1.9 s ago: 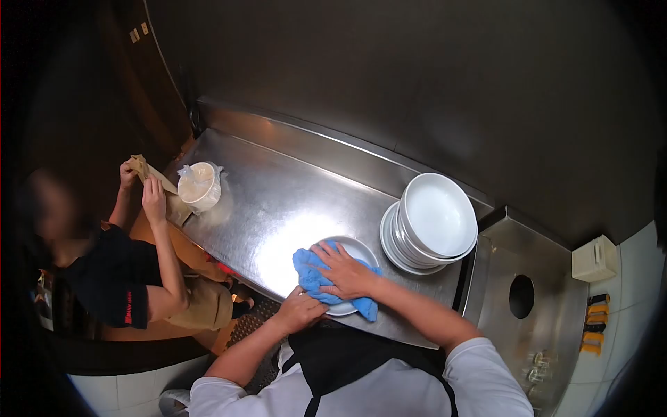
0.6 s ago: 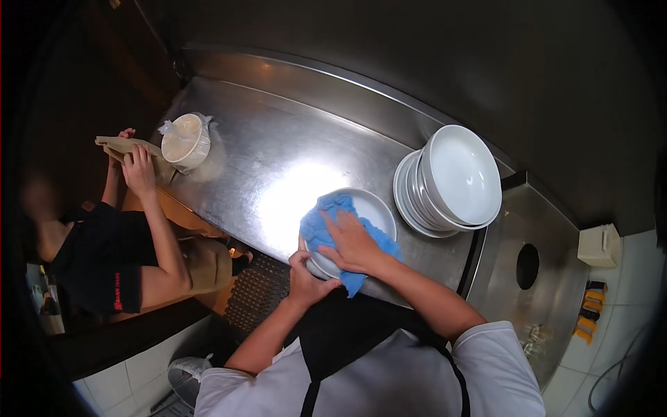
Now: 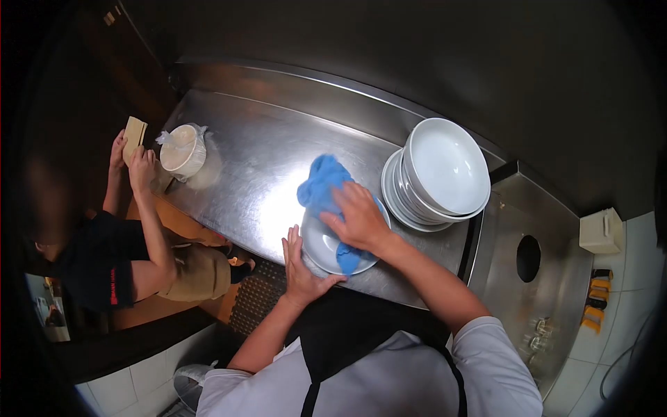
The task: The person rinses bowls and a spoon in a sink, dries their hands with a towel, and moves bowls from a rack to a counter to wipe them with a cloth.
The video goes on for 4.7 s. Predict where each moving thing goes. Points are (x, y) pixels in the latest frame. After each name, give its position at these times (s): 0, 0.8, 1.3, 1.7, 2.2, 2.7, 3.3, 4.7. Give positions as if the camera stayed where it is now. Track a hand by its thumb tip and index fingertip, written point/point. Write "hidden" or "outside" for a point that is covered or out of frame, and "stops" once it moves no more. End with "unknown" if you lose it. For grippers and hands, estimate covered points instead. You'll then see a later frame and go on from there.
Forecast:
blue cloth: (329, 198) (329, 238) (444, 249) (354, 245) (359, 264) hidden hidden (540, 257)
shallow white bowl: (345, 231) (355, 224) (351, 238) (339, 219) (318, 184) (276, 138) (271, 134) (271, 134)
shallow white bowl: (448, 167) (448, 167) (448, 167) (448, 167) (448, 167) (448, 167) (448, 167) (473, 140)
left hand: (343, 276)/(298, 236) (341, 275)/(304, 233) (322, 272)/(317, 267) (362, 290)/(358, 276) (338, 244)/(324, 242) (293, 172)/(288, 171) (360, 177)/(368, 146) (482, 164)/(480, 141)
right hand: (329, 220)/(332, 193) (334, 251)/(322, 230) (461, 279)/(449, 232) (358, 266)/(381, 224) (351, 220)/(331, 219) unknown

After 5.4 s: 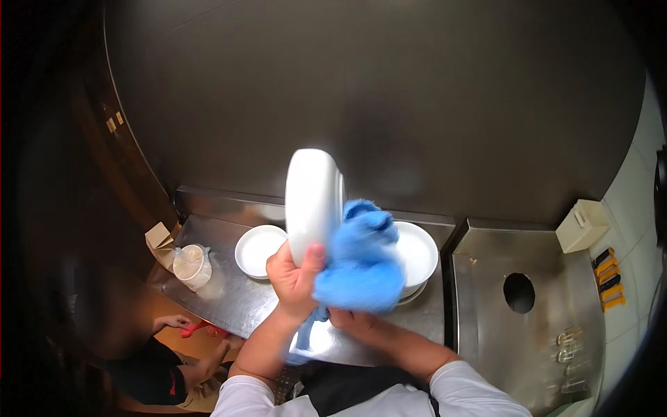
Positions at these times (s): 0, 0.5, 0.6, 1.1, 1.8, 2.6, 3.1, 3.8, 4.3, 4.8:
blue cloth: (359, 264) (334, 324) (350, 304) (332, 286) (336, 313) (302, 311) (318, 300) (302, 313) (311, 288) (304, 314)
shallow white bowl: (314, 206) (297, 238) (290, 261) (314, 320) (322, 318) (321, 318) (315, 314) (321, 308) stops
left hand: (319, 250)/(320, 239) (334, 291)/(313, 293) (321, 304)/(300, 307) (306, 353)/(303, 350) (310, 351)/(301, 344) (326, 357)/(295, 332) (326, 353)/(280, 322) (331, 349)/(282, 321) stops
right hand: (333, 294)/(339, 250) (328, 267)/(325, 256) (336, 276)/(333, 266) (329, 284)/(328, 274) (334, 336)/(337, 322) (304, 338)/(302, 309) (322, 313)/(318, 300) (302, 340)/(303, 316) (317, 314)/(314, 289) (304, 334)/(306, 318)

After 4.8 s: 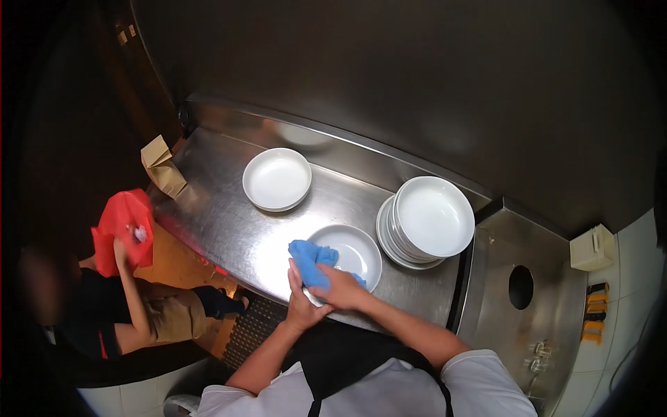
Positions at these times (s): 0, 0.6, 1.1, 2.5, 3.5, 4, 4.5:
blue cloth: (316, 263) (330, 283) (451, 255) (460, 276) (441, 166) (443, 199) (436, 190)
shallow white bowl: (343, 262) (348, 265) (341, 275) (280, 176) stops
left hand: (339, 307)/(290, 268) (342, 310)/(310, 273) (335, 311)/(322, 305) (299, 209)/(288, 208) (429, 261)/(424, 253) (432, 258)/(423, 255) (432, 262)/(422, 248)
right hand: (313, 287)/(316, 266) (334, 276)/(329, 269) (445, 293)/(441, 254) (503, 271)/(469, 248) (445, 203)/(445, 179) (436, 228)/(440, 211) (432, 216)/(443, 189)

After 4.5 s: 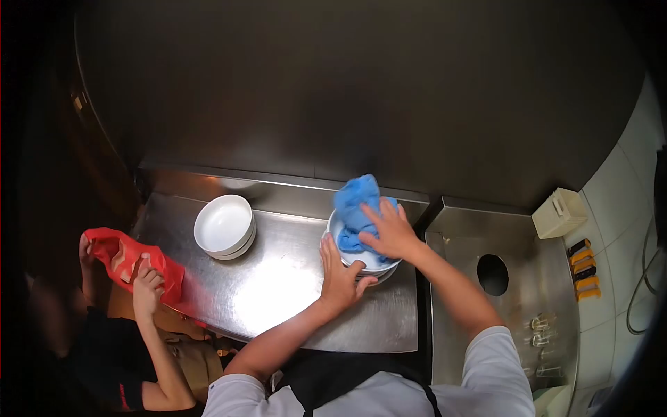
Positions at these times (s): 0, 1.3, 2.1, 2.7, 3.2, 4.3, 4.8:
blue cloth: (361, 210) (463, 240) (373, 167) (262, 245) (325, 330) (285, 283) (266, 268)
shallow white bowl: (365, 240) (374, 237) (361, 252) (301, 265) (269, 270) (285, 282) (280, 280)
left hand: (372, 276)/(358, 265) (364, 275)/(357, 262) (360, 292)/(356, 289) (295, 279)/(290, 278) (297, 316)/(279, 313) (263, 319)/(259, 307) (274, 325)/(248, 288)
right hand: (362, 234)/(369, 207) (498, 238)/(480, 222) (398, 178)/(373, 168) (282, 272)/(276, 230) (317, 276)/(299, 282) (273, 304)/(280, 296) (252, 297)/(260, 275)

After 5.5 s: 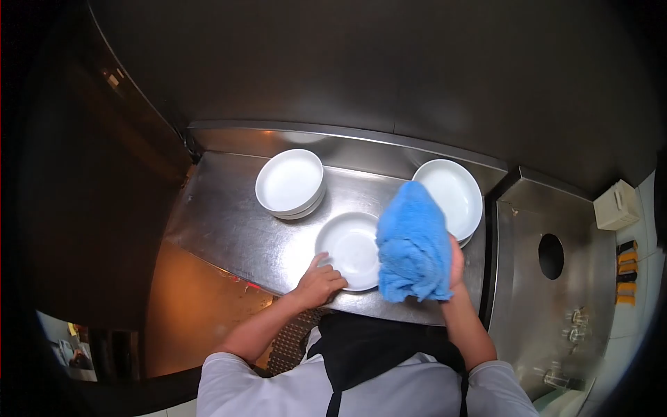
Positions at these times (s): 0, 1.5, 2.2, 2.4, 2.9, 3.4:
blue cloth: (413, 247) (455, 262) (458, 265) (456, 269) (467, 273) (503, 291)
shallow white bowl: (353, 251) (283, 178) (266, 171) (251, 169) (259, 167) (259, 167)
left hand: (337, 287)/(342, 285) (326, 223)/(307, 202) (266, 185)/(281, 183) (252, 181)/(269, 182) (390, 236)/(396, 212) (418, 226)/(416, 220)
right hand: (449, 231)/(417, 225) (499, 262)/(469, 242) (496, 265)/(466, 240) (498, 265)/(469, 240) (507, 278)/(486, 249) (535, 295)/(519, 273)

